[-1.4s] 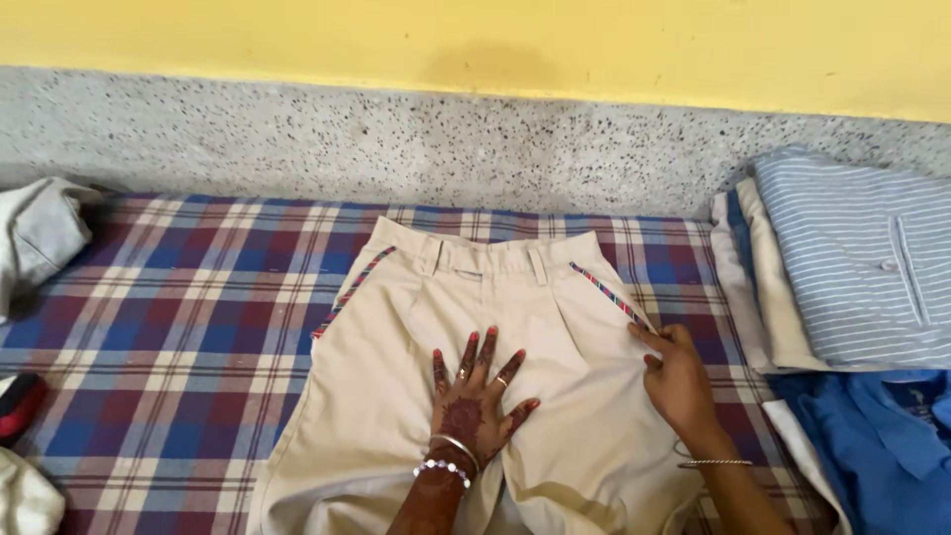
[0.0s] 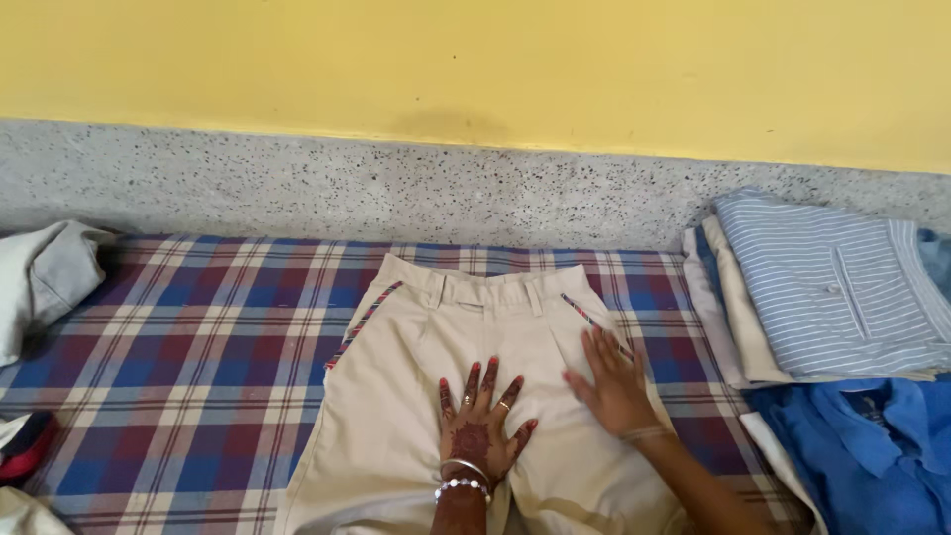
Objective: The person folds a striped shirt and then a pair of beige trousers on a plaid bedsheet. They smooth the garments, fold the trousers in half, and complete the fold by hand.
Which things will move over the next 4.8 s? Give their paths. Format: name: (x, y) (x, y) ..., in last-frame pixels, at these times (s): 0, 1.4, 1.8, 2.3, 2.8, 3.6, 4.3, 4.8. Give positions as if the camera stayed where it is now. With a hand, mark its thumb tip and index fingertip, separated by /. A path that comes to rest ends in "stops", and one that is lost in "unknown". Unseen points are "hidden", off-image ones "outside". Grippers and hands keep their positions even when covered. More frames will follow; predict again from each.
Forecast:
beige trousers: (505, 453) (505, 453) (505, 453) (496, 400) (501, 426) (501, 430) stops
left hand: (534, 422)/(520, 374) (536, 415)/(521, 366) (460, 343)/(461, 312) (452, 293)/(456, 283) (471, 311)/(460, 294) (481, 312)/(471, 299) (487, 292)/(498, 296) (488, 307)/(486, 307)
right hand: (568, 376)/(589, 328) (589, 387)/(607, 350) (514, 336)/(512, 328) (464, 303)/(484, 289) (479, 311)/(486, 307) (513, 308)/(510, 311) (505, 314)/(501, 309) (504, 313)/(499, 318)

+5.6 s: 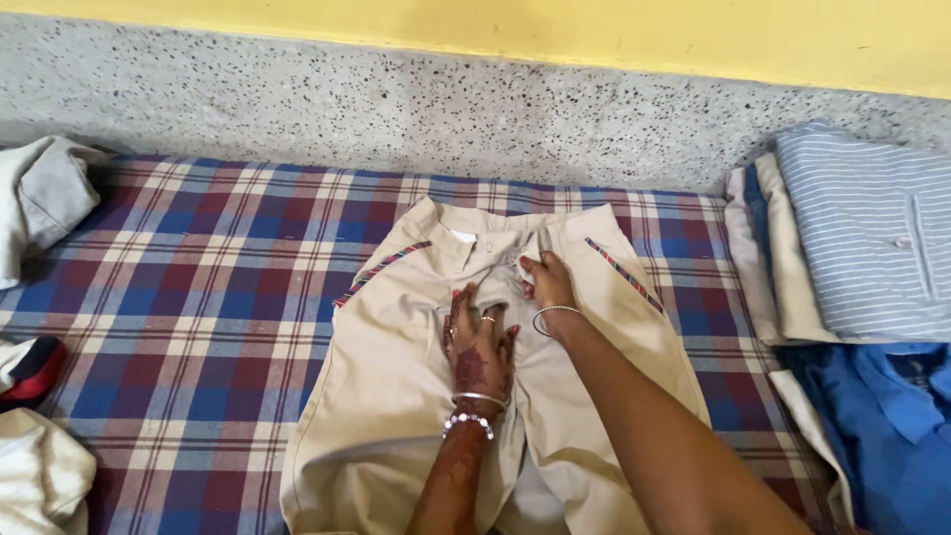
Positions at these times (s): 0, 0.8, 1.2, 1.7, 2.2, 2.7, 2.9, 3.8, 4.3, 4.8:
beige trousers: (517, 401) (515, 395) (515, 392) (517, 381) (517, 381) (517, 382) (515, 386) (518, 389) (525, 400) (526, 397)
left hand: (509, 336)/(501, 307) (514, 335)/(523, 306) (500, 303)/(503, 290) (516, 250)/(518, 242) (513, 250)/(514, 246) (511, 255)/(511, 254) (516, 254)/(515, 252) (516, 309)/(512, 261) (534, 339)/(504, 270) (539, 342)/(513, 273)
right hand: (526, 263)/(526, 268) (514, 278)/(516, 262) (519, 271)/(523, 263) (518, 266)/(520, 252) (511, 270)/(512, 242) (518, 276)/(518, 265) (518, 290)/(521, 280) (528, 320)/(528, 312) (525, 314)/(530, 306) (523, 259)/(527, 254)

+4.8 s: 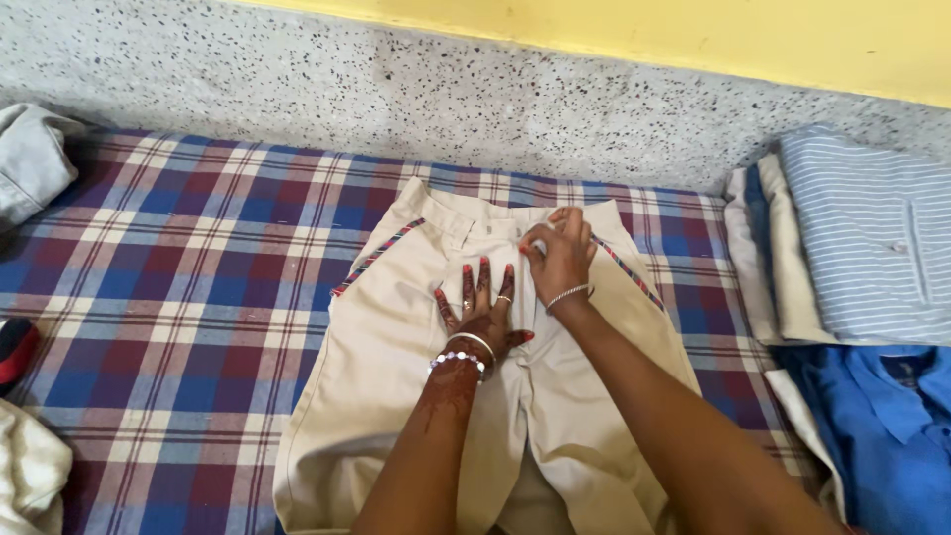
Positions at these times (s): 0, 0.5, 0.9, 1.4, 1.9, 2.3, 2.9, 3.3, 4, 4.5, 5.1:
left hand: (532, 338)/(509, 268) (532, 338)/(507, 269) (531, 339)/(503, 265) (530, 322)/(502, 259) (480, 241)/(477, 207) (485, 253)/(483, 223) (512, 252)/(501, 245) (512, 255)/(501, 251) (513, 263)/(504, 259) (494, 267)/(487, 253) (515, 310)/(505, 298)
right hand: (520, 253)/(525, 249) (545, 232)/(558, 218) (527, 254)/(535, 260) (532, 257)/(533, 251) (541, 258)/(533, 248) (546, 261)/(537, 261) (530, 262)/(531, 251) (525, 264)/(525, 257) (526, 261)/(530, 255) (526, 259)/(536, 263) (532, 313)/(540, 300)

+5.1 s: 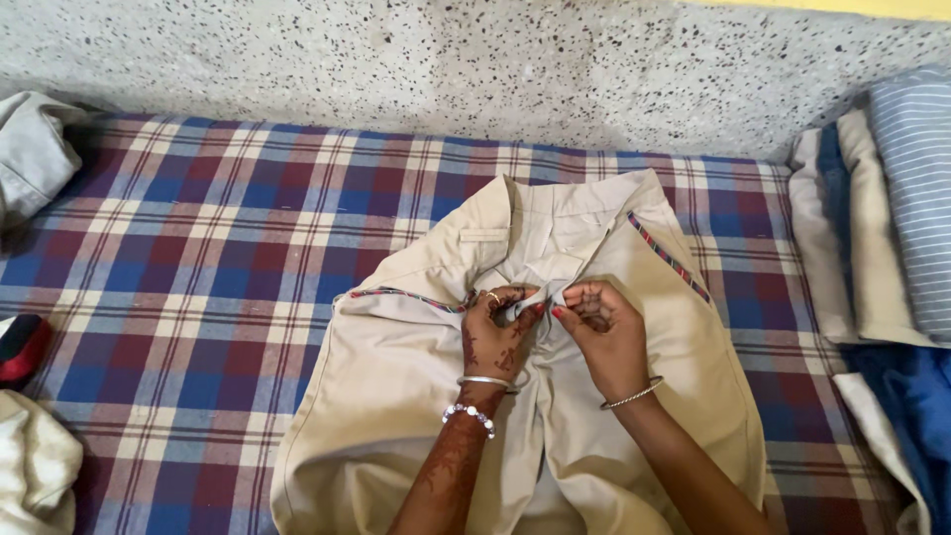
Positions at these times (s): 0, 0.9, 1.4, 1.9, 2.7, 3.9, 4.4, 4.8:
left hand: (540, 308)/(529, 294) (521, 302)/(516, 290) (521, 304)/(521, 289) (525, 300)/(523, 287) (526, 297)/(523, 289) (526, 307)/(529, 298) (510, 284)/(517, 267) (460, 272)/(433, 243)
right hand: (559, 311)/(569, 297) (554, 317)/(552, 295) (550, 320)/(551, 303) (545, 322)/(547, 307) (546, 320)/(547, 308) (544, 319)/(551, 305) (565, 316)/(568, 297) (622, 306)/(660, 255)

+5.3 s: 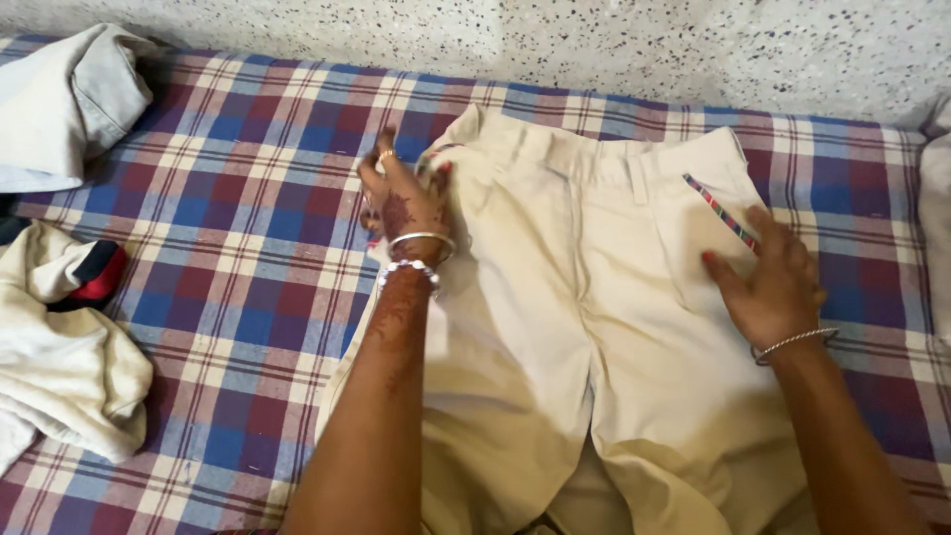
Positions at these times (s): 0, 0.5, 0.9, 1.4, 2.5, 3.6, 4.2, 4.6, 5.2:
beige trousers: (585, 342) (588, 334) (587, 321) (593, 360) (662, 443) outside (766, 439) (779, 277) hidden
left hand: (449, 171)/(401, 144) (430, 171)/(409, 153) (456, 191)/(430, 182) (455, 265)/(427, 252) (522, 174)/(514, 111) outside unknown
right hand: (704, 262)/(755, 210) (765, 237)/(769, 199) (772, 240)/(774, 199) (799, 263)/(793, 269) outside outside unknown

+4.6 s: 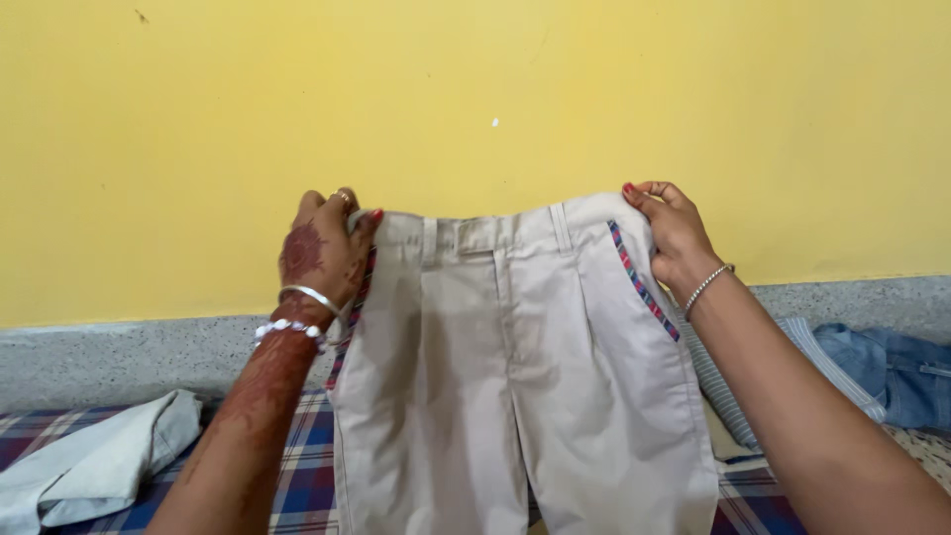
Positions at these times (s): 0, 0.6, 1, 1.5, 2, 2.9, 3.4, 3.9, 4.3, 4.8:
beige trousers: (513, 401) (475, 392) (480, 405) (492, 432) (487, 439) (500, 444) (499, 462) (496, 453) (476, 465) (466, 454)
left hand: (376, 207)/(354, 219) (361, 161)/(356, 178) (410, 185)/(402, 193) (438, 224)/(427, 229) (415, 246)/(410, 249) (469, 319)/(442, 284) (447, 304)/(419, 290) (365, 289)/(368, 291) (383, 298)/(366, 288) (361, 281)/(357, 267)
right hand: (629, 188)/(635, 189) (501, 159)/(514, 147) (442, 203)/(448, 163) (456, 234)/(457, 208) (432, 281)/(427, 241) (434, 260)/(438, 228) (405, 237)/(394, 231) (456, 354)/(455, 344) (419, 394)/(456, 355) (431, 341)/(446, 316)

